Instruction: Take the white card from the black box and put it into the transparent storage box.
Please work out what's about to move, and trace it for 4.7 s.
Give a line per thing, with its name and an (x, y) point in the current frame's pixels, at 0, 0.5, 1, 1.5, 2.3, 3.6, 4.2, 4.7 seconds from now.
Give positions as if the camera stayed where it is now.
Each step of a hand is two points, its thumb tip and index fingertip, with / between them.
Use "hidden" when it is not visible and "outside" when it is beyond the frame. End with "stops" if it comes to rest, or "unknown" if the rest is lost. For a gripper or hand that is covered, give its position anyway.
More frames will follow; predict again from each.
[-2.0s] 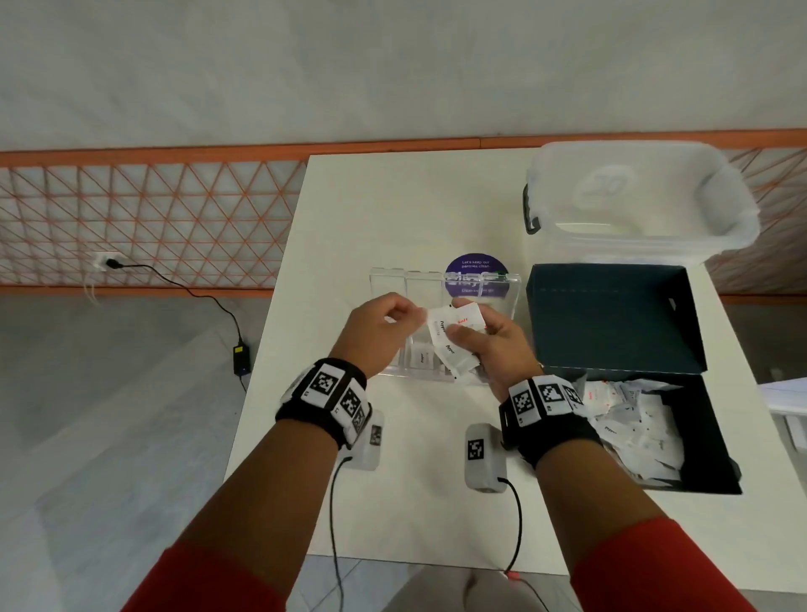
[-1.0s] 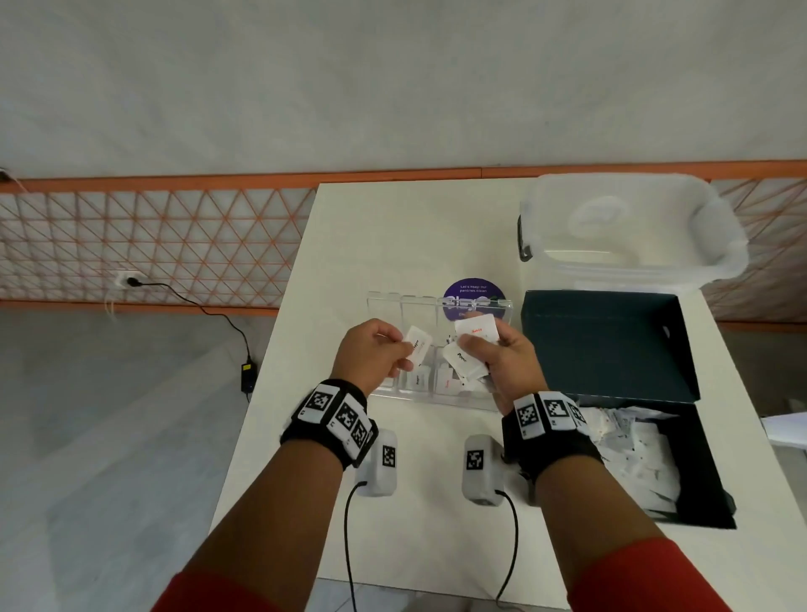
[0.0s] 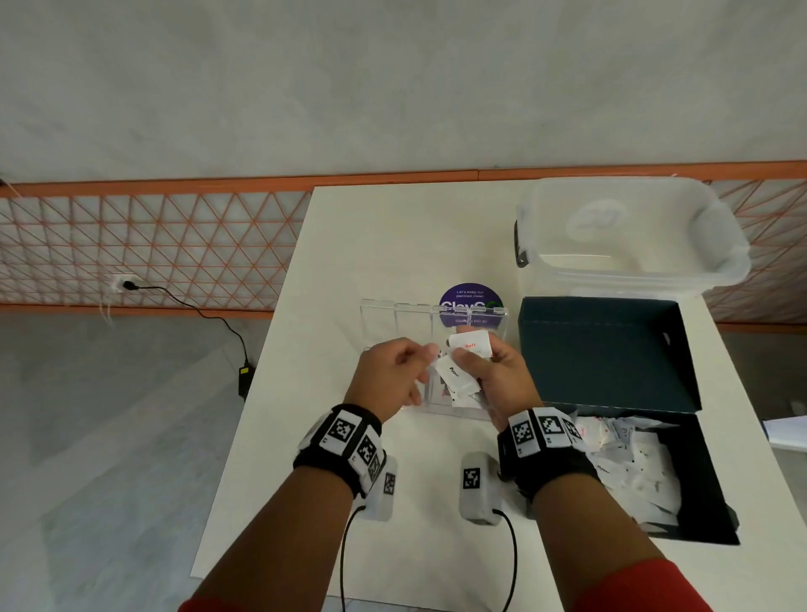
white card with dark print: hidden (428, 360) (430, 368) (401, 373) (412, 390) (412, 390) hidden hidden
white card with dark print: hidden hidden hidden hidden hidden (415, 365) (406, 376) (411, 384)
left hand: (437, 347)/(432, 363) (420, 362)/(414, 350) (426, 366)/(419, 362) (390, 367)/(402, 360) (403, 371)/(405, 368) (410, 352)/(419, 343) (394, 365)/(395, 360) (403, 372)/(400, 364)
right hand: (454, 354)/(453, 335) (446, 362)/(446, 339) (444, 361)/(452, 339) (452, 361)/(461, 337) (452, 365)/(458, 340) (442, 368)/(454, 335) (457, 369)/(468, 341) (451, 367)/(462, 339)

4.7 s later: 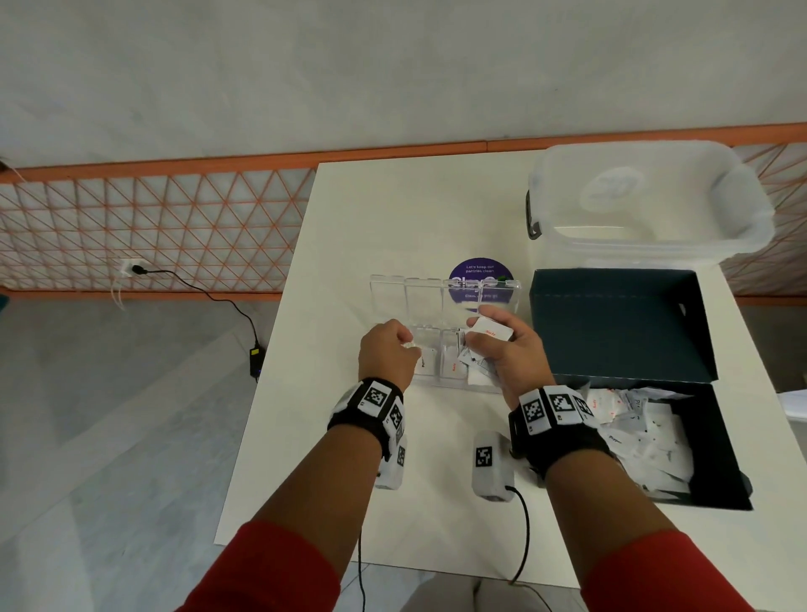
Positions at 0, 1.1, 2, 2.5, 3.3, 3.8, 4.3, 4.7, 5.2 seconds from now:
bunch of white cards: (485, 341) (475, 354) (528, 354) (518, 355) (498, 349) (499, 364) (492, 360) (497, 359) (487, 356)
white card with red print: hidden (455, 335) (462, 355) (456, 362) stops
white card with dark print: hidden hidden hidden hidden hidden (485, 326) (433, 322) (424, 349) hidden
left hand: (414, 347)/(410, 339) (443, 337)/(441, 335) (451, 344)/(455, 341) (451, 342)/(460, 339) (529, 375)/(512, 318) (473, 331)/(469, 321) (421, 309)/(424, 312) (413, 333)/(415, 344) (445, 342)/(440, 326)
right hand: (463, 340)/(474, 313) (459, 343)/(463, 321) (523, 333)/(531, 315) (512, 335)/(520, 318) (494, 334)/(488, 318) (481, 345)/(480, 325) (475, 350)/(476, 329) (480, 346)/(484, 329) (470, 343)/(475, 327)

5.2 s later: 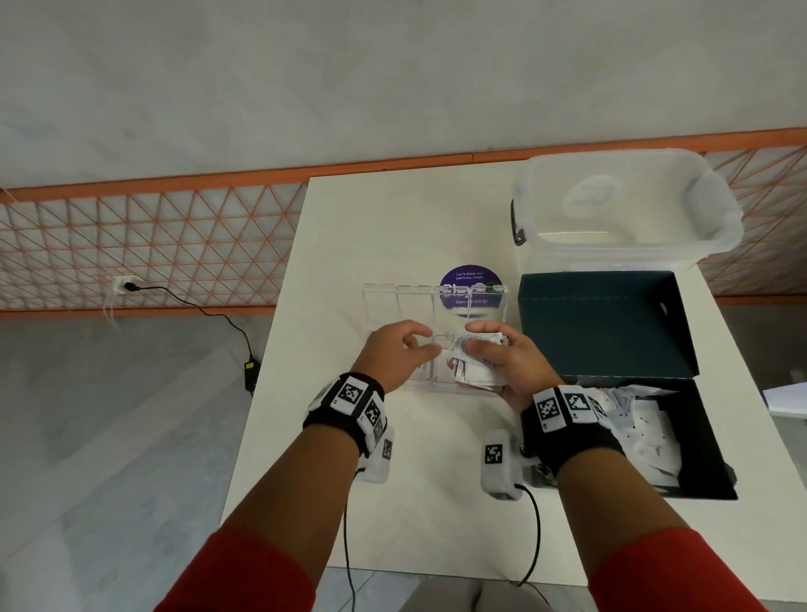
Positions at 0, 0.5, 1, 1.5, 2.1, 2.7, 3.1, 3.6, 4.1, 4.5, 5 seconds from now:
bunch of white cards: (478, 358) (476, 363) (486, 353) (526, 352) (555, 353) (547, 351) (529, 354) (504, 371) (516, 375) (540, 365) (544, 366)
white Stevia card: hidden (433, 329) (449, 348) (469, 348) (490, 359) (486, 367) (483, 373) (483, 373) (483, 373) (483, 373) hidden
white Stevia card: hidden hidden hidden hidden hidden hidden hidden (479, 327) (489, 344) (484, 353) (486, 363)
left hand: (437, 347)/(432, 331) (430, 340)/(424, 329) (427, 350)/(446, 347) (461, 348)/(466, 330) (487, 366)/(487, 346) (492, 352)/(490, 337) (493, 323)/(499, 319) (480, 326)/(474, 317) (485, 337)/(488, 331) (480, 348)/(480, 339) (488, 359)/(489, 359)
right hand: (461, 347)/(465, 331) (453, 344)/(458, 341) (461, 336)/(466, 324) (508, 332)/(517, 324) (539, 332)/(545, 324) (532, 331)/(540, 322) (520, 326)/(519, 326) (495, 356)/(492, 340) (506, 362)/(495, 342) (533, 352)/(530, 330) (536, 352)/(533, 330)

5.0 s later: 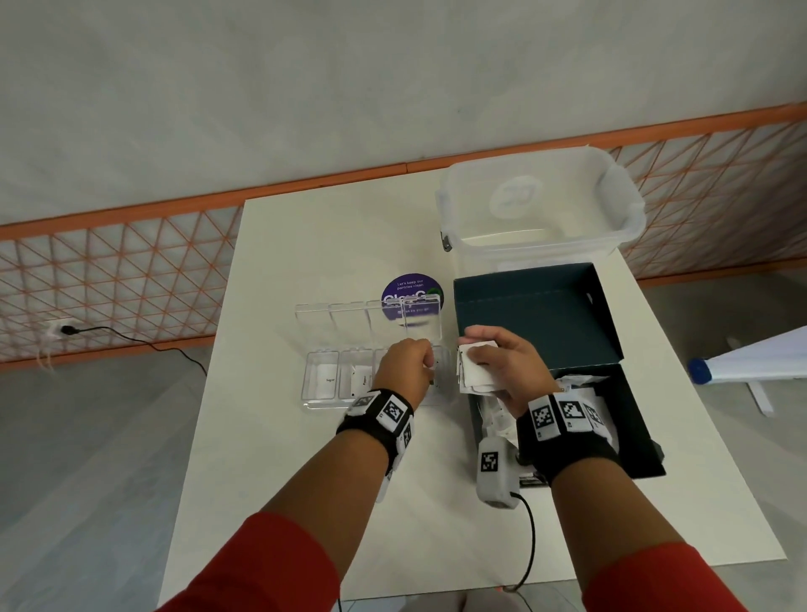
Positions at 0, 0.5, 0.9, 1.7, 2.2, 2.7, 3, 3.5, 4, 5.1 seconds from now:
bunch of white cards: (478, 368) (455, 358) (431, 371) (423, 367) (421, 361) (425, 365) (417, 368) (402, 377) (407, 378) (466, 347)
white card with small label: hidden hidden (415, 349) (374, 381) (308, 363) (323, 378) stops
white card with small label: hidden hidden hidden hidden hidden hidden hidden hidden (388, 357) (415, 362)
left hand: (427, 367)/(429, 367) (433, 349)/(430, 350) (418, 355)/(406, 332) (388, 371)/(386, 345) (298, 361)/(304, 352) (313, 374)/(319, 365) (321, 389)/(321, 398) (396, 376)/(384, 342) (370, 346)/(366, 344) (404, 357)/(407, 344)
right hand: (469, 355)/(464, 334) (440, 345)/(446, 332) (420, 351)/(414, 337) (397, 372)/(404, 341) (397, 363)/(403, 337) (403, 362)/(410, 337) (407, 365)/(401, 340) (394, 374)/(388, 352) (394, 383)/(389, 352) (461, 344)/(468, 327)

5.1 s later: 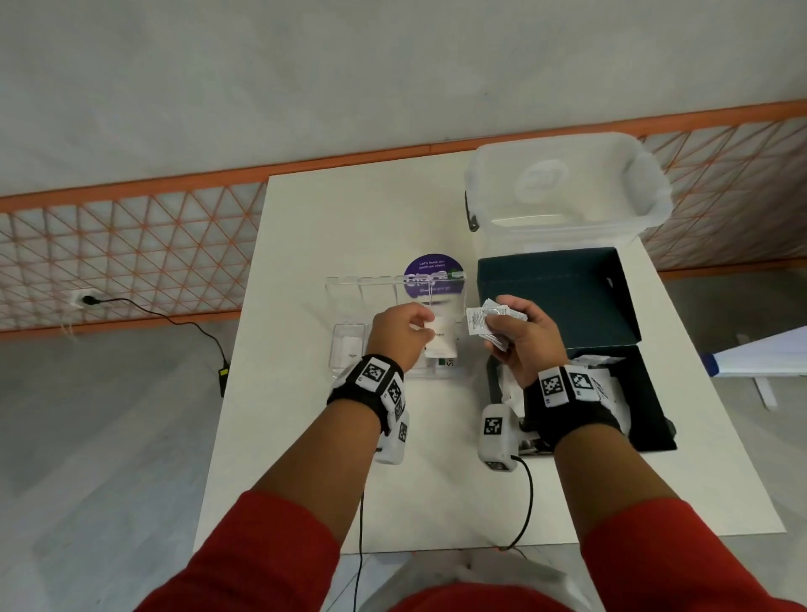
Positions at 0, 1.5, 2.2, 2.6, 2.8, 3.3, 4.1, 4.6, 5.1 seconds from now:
bunch of white cards: (492, 323) (475, 322) (458, 329) (458, 337) (461, 340) (471, 337) (494, 326) (491, 328) (475, 344)
white card with small label: (440, 336) (352, 347) hidden hidden hidden hidden (352, 348) stops
white Stevia card: hidden hidden hidden hidden (424, 302) (436, 316) hidden hidden (445, 355)
left hand: (429, 331)/(433, 319) (333, 337)/(347, 334) (359, 316)/(367, 316) (437, 322)/(431, 292) (425, 318)/(425, 309) (431, 324)/(435, 307) (444, 351)/(445, 347) (456, 355)/(453, 354) (455, 312)/(450, 301)
right hand: (486, 320)/(494, 303) (471, 318)/(478, 301) (461, 325)/(457, 308) (447, 329)/(451, 315) (455, 334)/(457, 320) (470, 332)/(468, 316) (496, 324)/(495, 306) (493, 327)/(491, 306) (460, 330)/(467, 317)

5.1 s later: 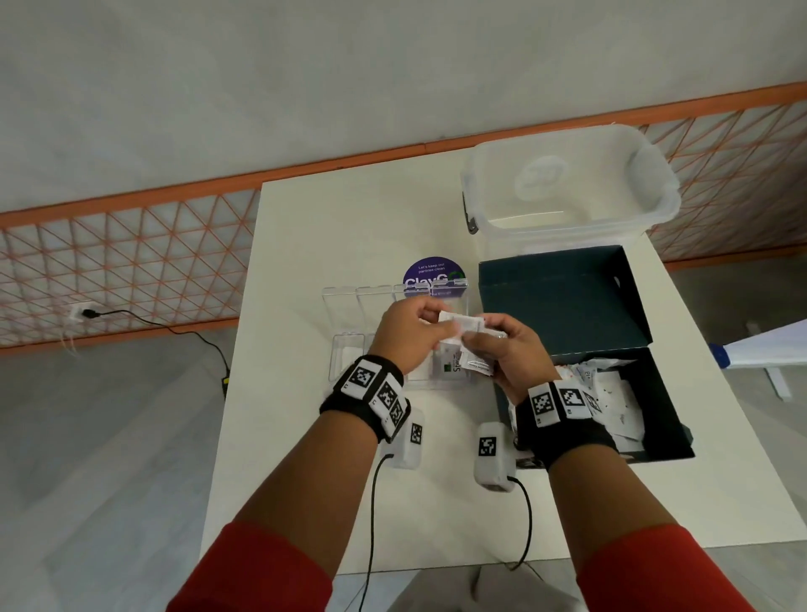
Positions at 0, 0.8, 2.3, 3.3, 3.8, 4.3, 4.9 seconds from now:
bunch of white cards: (478, 353) (475, 364) (498, 361) (499, 361) (494, 360) (482, 362) (498, 363)
white Stevia card: (459, 324) (450, 334) (455, 364) hidden hidden hidden hidden
white Stevia card: hidden hidden (485, 333) (455, 357) (455, 365) stops
white Stevia card: hidden hidden hidden hidden hidden (480, 333) (449, 340)
left hand: (456, 321)/(450, 309) (442, 333)/(449, 317) (466, 328)/(464, 324) (448, 354)/(455, 343) (458, 334)/(457, 332) (474, 345)/(468, 324) (444, 336)/(442, 321)
right hand: (463, 338)/(469, 325) (467, 338)/(464, 330) (488, 339)/(489, 332) (488, 348)/(494, 332) (492, 341)/(498, 333) (476, 343)/(482, 332) (490, 352)/(494, 338)

